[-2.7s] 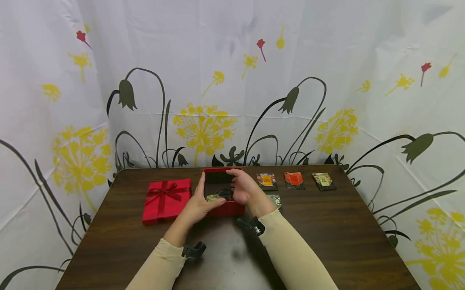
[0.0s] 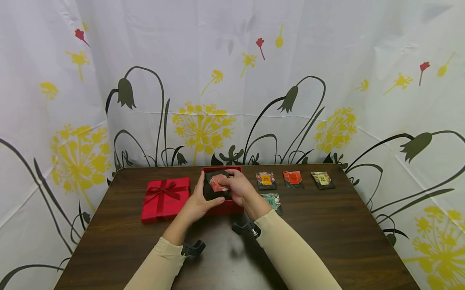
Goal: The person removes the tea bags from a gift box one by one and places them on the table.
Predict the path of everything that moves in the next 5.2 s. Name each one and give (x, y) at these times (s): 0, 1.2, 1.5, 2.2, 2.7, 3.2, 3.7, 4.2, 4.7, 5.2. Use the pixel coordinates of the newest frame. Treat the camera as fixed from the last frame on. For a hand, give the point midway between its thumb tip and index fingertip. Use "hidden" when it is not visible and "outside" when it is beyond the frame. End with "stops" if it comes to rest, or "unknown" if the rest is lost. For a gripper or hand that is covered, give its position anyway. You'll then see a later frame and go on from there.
pinkish-red and black tea bag packet: (218, 184) (240, 176) (257, 178) (290, 189) (301, 197) (300, 205) stops
right hand: (213, 174) (231, 170) (246, 173) (280, 182) (292, 193) (292, 202) (289, 199) (283, 199) stops

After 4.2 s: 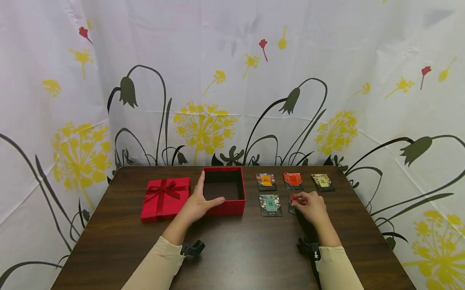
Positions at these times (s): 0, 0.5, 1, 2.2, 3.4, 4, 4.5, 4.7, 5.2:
right hand: (283, 200) (283, 201) (283, 200) (268, 180) (217, 173) (214, 179) (206, 182) (203, 185) (197, 199)

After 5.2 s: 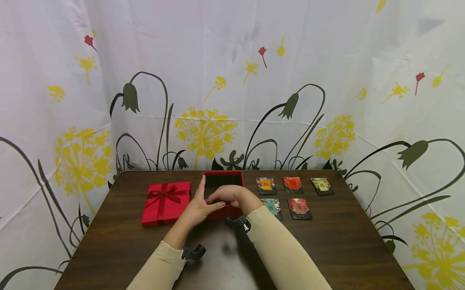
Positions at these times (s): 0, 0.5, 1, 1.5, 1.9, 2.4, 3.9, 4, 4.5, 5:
green and black tea bag packet: hidden hidden (217, 203) (214, 201) (217, 191) (228, 184) (320, 197) (323, 200) (329, 210) (328, 210)
right hand: (198, 203) (201, 205) (203, 206) (205, 198) (212, 181) (222, 176) (317, 191) (320, 194) (324, 205) (322, 205)

